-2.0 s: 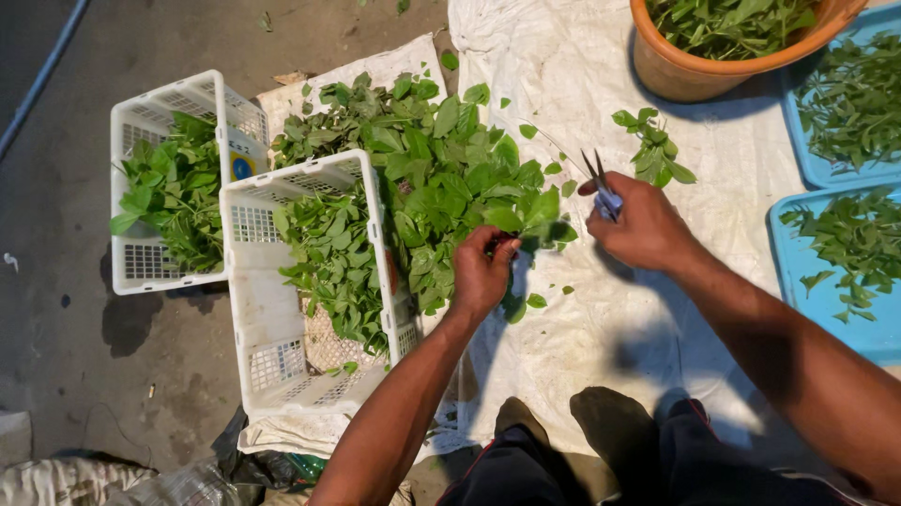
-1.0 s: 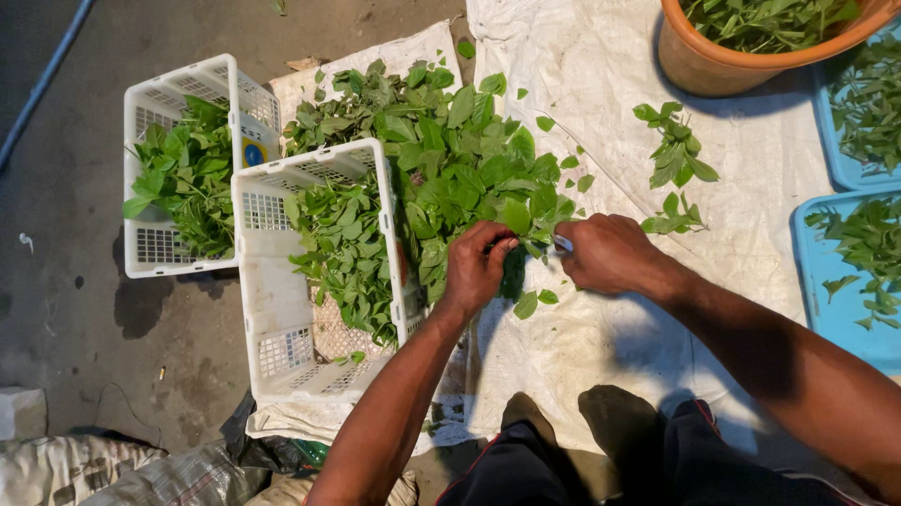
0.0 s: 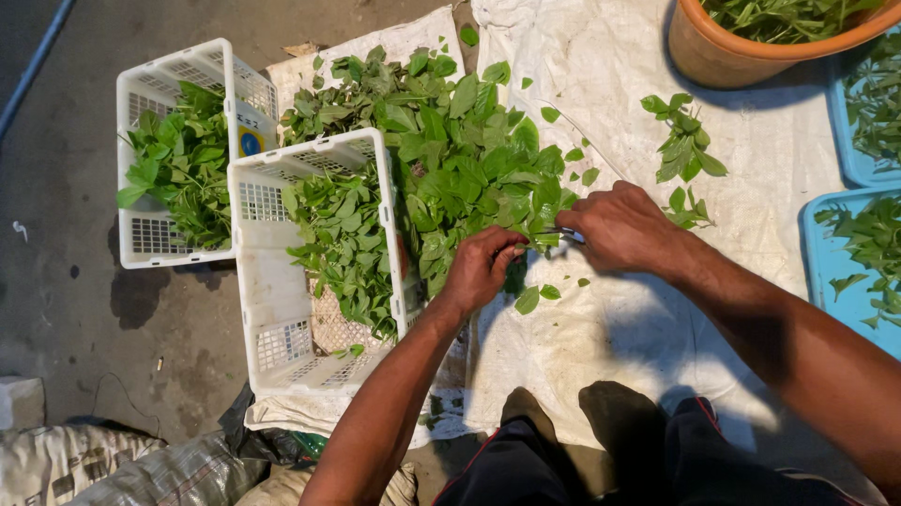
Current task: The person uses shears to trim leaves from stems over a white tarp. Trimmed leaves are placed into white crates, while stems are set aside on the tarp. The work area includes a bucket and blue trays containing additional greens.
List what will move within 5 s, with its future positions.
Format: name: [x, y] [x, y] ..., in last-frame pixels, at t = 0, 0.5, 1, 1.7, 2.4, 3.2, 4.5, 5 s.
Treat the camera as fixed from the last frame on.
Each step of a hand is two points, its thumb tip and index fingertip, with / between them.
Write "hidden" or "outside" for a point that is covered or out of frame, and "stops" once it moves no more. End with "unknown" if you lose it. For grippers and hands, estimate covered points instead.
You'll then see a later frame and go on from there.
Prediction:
blue-handled shears: [569, 235] [593, 215] [623, 231] [621, 242] [627, 240] [750, 170] [639, 212] [627, 212]
broad-leaved green sprig: [538, 228] [550, 231] [576, 227] [569, 236] [569, 231] hidden hidden hidden
leafy green sprig: [688, 212] [688, 212] [688, 212] [688, 212] [688, 212] [688, 212] [603, 208] [592, 216]
left hand: [518, 249]/[524, 241] [546, 257]/[550, 253] [567, 244]/[574, 245] [559, 255]/[564, 257] [550, 252]/[556, 251] [557, 258]/[563, 253] [586, 247]/[591, 235] [577, 247]/[582, 239]
right hand: [596, 240]/[576, 232] [564, 229]/[570, 237] [608, 249]/[608, 243] [624, 265]/[619, 258] [606, 262]/[602, 260] [722, 186]/[733, 169] [607, 225]/[601, 221] [594, 234]/[588, 221]

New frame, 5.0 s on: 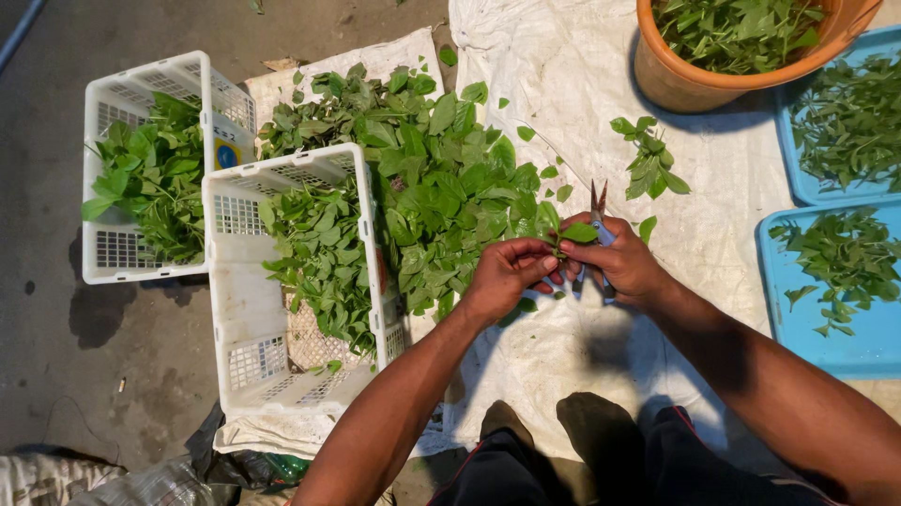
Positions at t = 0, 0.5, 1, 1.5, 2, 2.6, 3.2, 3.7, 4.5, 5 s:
blue-handled shears: [598, 226] [551, 250] [562, 234] [570, 219] [569, 239] [561, 265] [562, 268] [560, 269] [560, 268] [556, 240]
leafy green sprig: [566, 231] [522, 227] [524, 232] [526, 240] [524, 231] [527, 240] [521, 251] [521, 257] stops
left hand: [552, 261]/[557, 253] [504, 240]/[502, 229] [502, 252]/[505, 246] [508, 262]/[510, 254] [493, 232]/[510, 227] [520, 252]/[512, 228] [506, 251]/[513, 234] [512, 258]/[518, 240] [514, 265]/[518, 249] [522, 270]/[526, 246]
right hand: [568, 248]/[562, 236] [536, 276]/[534, 255] [561, 256]/[552, 233] [546, 242]/[536, 225] [545, 245]/[540, 239] [541, 264]/[537, 258] [549, 275]/[555, 296] [548, 276]/[559, 301] [548, 281]/[563, 301] [532, 266]/[538, 262]

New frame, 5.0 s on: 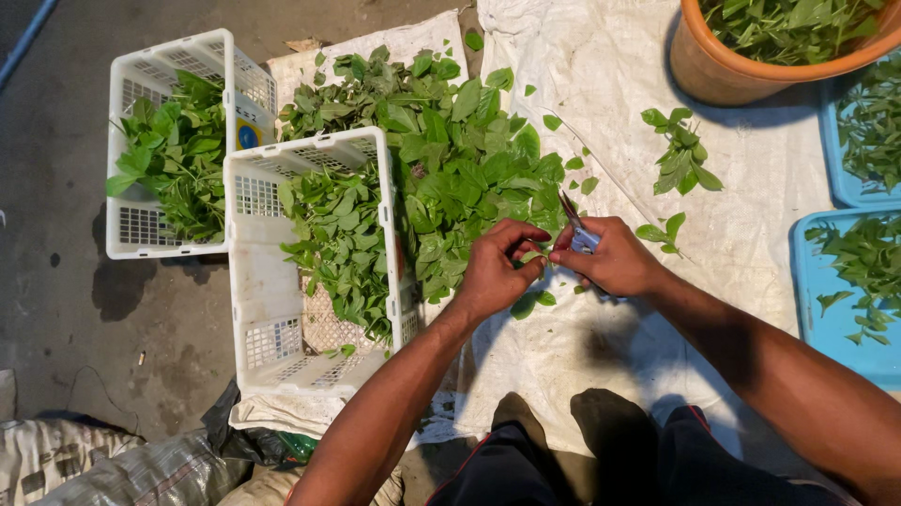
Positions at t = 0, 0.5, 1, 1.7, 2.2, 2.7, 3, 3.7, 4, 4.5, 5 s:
blue-handled shears: [580, 233] [586, 235] [581, 262] [572, 264] [594, 242] [695, 240] [811, 221] [681, 226] [647, 224] [640, 223] [637, 221]
leafy green sprig: [539, 254] [543, 253] [543, 238] [541, 239] [551, 237] [645, 225] hidden hidden hidden hidden hidden
small three-leaf sprig: [663, 233] [663, 233] [663, 233] [663, 233] [663, 233] [663, 233] [663, 233] [636, 232] [604, 225] [597, 221] [591, 219]
left hand: [543, 263]/[548, 238] [543, 264]/[549, 249] [532, 250]/[535, 228] [535, 251]/[535, 230] [537, 260]/[534, 232] [588, 282]/[587, 231] [584, 283]/[584, 250] [592, 283]/[593, 276] [597, 264]/[599, 256] [585, 252]/[591, 249] [592, 252]/[592, 249]
right hand: [554, 259]/[560, 256] [559, 258]/[559, 252] [563, 271]/[561, 281] [553, 269]/[558, 287] [571, 264]/[574, 223] [667, 237]/[663, 234] [784, 212]/[782, 206] [653, 224]/[654, 231] [621, 221]/[615, 225] [611, 222]/[610, 218] [608, 221]/[606, 217]

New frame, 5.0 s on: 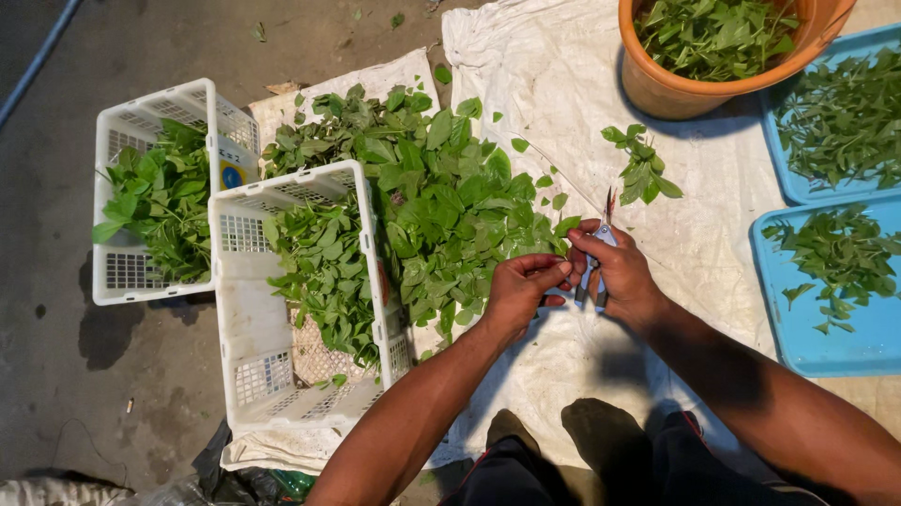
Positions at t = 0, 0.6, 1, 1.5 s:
blue-handled shears: [604, 233] [598, 233] [596, 231] [575, 251]
small three-leaf sprig: [560, 235] [554, 233] [540, 230] [522, 232]
left hand: [566, 266]/[567, 263] [558, 263]/[556, 258] [538, 259]/[536, 255] [514, 252]/[510, 247]
right hand: [577, 235]/[575, 232] [574, 231]/[571, 232] [568, 235]/[566, 233] [551, 267]/[551, 258]

